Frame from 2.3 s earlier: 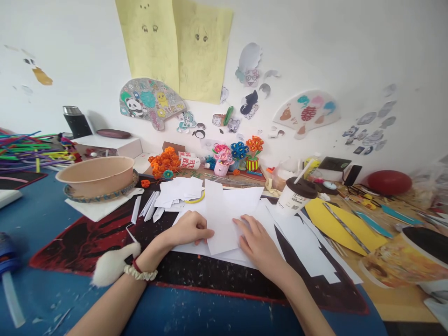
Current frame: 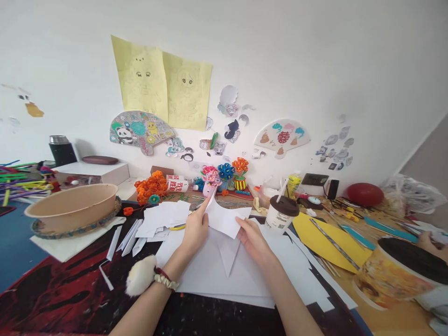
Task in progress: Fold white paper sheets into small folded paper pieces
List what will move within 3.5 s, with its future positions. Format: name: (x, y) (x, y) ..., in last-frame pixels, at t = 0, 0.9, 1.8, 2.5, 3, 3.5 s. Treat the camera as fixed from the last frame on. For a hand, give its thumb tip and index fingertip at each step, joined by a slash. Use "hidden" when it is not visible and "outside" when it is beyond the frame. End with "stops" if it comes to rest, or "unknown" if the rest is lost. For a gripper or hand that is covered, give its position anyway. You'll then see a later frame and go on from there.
creased white paper square: (228, 252) (228, 252) (228, 252) (229, 241) (229, 250) (221, 237)
white paper strip: (225, 218) (233, 218) (225, 222) (280, 264) stops
left hand: (206, 215)/(210, 199) (218, 231)/(229, 208) (210, 210)/(215, 218) (231, 252)/(225, 242) (224, 263)/(219, 241) (222, 261)/(222, 247)
right hand: (236, 218)/(233, 215) (240, 214)/(238, 211) (242, 231)/(247, 244) (323, 276)/(331, 282) (264, 260)/(261, 243) (224, 262)/(219, 230)

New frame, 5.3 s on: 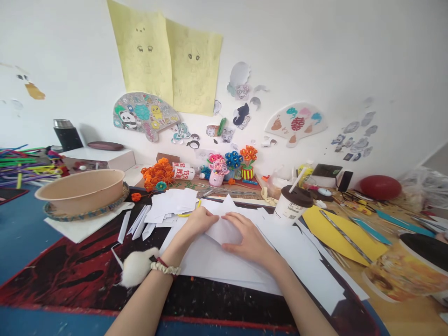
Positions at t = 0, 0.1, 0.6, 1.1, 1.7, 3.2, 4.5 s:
creased white paper square: (225, 224) (225, 224) (235, 213) (242, 208) (234, 212) (224, 218) (220, 237)
left hand: (219, 218)/(213, 226) (221, 216)/(213, 224) (224, 203)/(228, 206) (222, 205)/(219, 201) (217, 202)/(219, 198) (211, 208)/(212, 198) (200, 224)/(210, 197)
right hand: (222, 247)/(222, 218) (223, 249)/(223, 217) (245, 214)/(241, 214) (266, 203)/(262, 199) (267, 203)/(266, 201) (245, 218)/(241, 221) (250, 215)/(251, 207)

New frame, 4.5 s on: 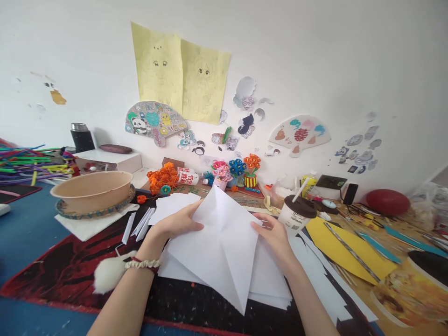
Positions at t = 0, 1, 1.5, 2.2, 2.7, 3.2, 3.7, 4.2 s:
creased white paper square: (223, 243) (232, 258) (226, 245) (234, 217) (246, 217) (233, 210) (226, 217) (229, 219)
left hand: (204, 228)/(214, 202) (215, 236)/(222, 230) (210, 225)/(218, 221) (214, 208)/(221, 190) (217, 224)/(250, 215) (216, 199)/(218, 195) (214, 209)/(213, 204) (215, 211)/(213, 208)
right hand: (253, 223)/(254, 215) (242, 225)/(247, 211) (252, 225)/(250, 218) (253, 217)/(245, 213) (259, 213)/(250, 206) (254, 220)/(254, 210) (250, 224)/(243, 221) (256, 216)/(250, 214)

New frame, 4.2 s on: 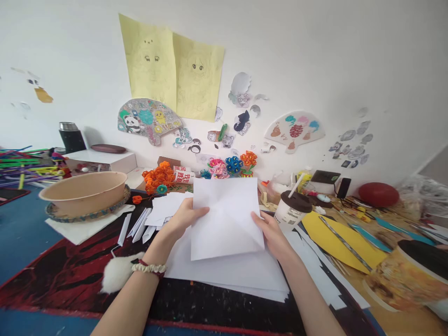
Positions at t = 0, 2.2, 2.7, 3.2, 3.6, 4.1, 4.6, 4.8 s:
creased white paper square: (226, 217) (215, 237) (212, 235) (217, 233) (231, 231) (227, 229) (234, 234) (231, 234)
left hand: (212, 209)/(210, 206) (198, 230)/(223, 213) unknown
right hand: (254, 212)/(248, 211) (240, 217)/(243, 198) (231, 239)/(213, 228) (225, 234)/(215, 221) (223, 237)/(222, 224) (249, 206)/(242, 200) (249, 206)/(236, 206) (253, 206)/(236, 206)

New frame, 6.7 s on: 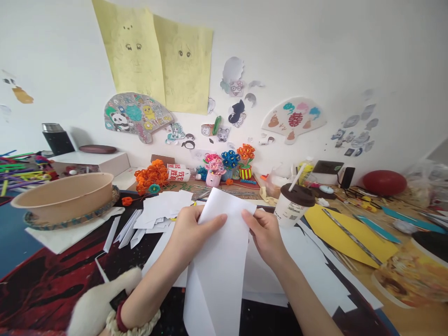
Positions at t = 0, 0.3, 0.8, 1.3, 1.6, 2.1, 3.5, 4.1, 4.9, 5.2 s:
creased white paper square: (219, 263) (217, 265) (217, 263) (218, 261) (218, 261) (218, 262) (224, 253) (225, 241) (229, 230) (230, 227)
left hand: (229, 216)/(224, 223) (228, 223)/(225, 231) (231, 223)/(225, 230) (232, 222)/(229, 229) (233, 222)/(228, 227) (231, 222)/(226, 227) (210, 188)/(196, 204) (216, 198)/(210, 212) (223, 213)/(215, 224) (223, 217)/(206, 224)
right hand: (243, 212)/(245, 231) (243, 211)/(248, 233) (245, 210)/(249, 232) (246, 210)/(248, 231) (245, 211)/(248, 231) (244, 210)/(246, 230) (235, 200)/(245, 218) (242, 195)/(251, 214) (247, 190)/(256, 209) (248, 190)/(256, 208)

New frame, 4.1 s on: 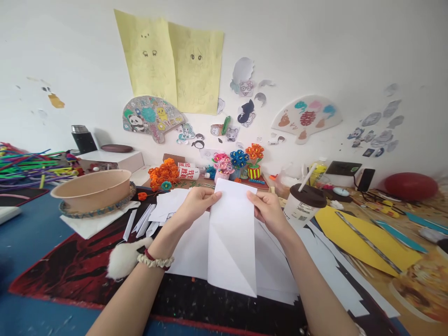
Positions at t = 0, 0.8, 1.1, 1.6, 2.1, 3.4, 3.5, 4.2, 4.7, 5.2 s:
creased white paper square: (232, 235) (236, 225) (237, 223) (240, 219) (241, 215) (238, 212) (240, 210) (245, 205) stops
left hand: (225, 194)/(219, 208) (231, 209)/(222, 219) (231, 213)/(214, 218) (233, 223)/(212, 221) (238, 223)/(236, 225) (236, 218)/(235, 218) (237, 218)/(235, 217) (234, 212)/(231, 223) (234, 211)/(233, 222) (230, 208)/(228, 220)
right hand: (250, 192)/(258, 212) (255, 188)/(264, 206) (256, 188)/(263, 206) (260, 186)/(267, 202) (262, 186)/(270, 203) (253, 195)/(261, 208) (254, 193)/(263, 207) (260, 189)/(268, 204) (262, 188)/(270, 203) (263, 186)/(268, 201)

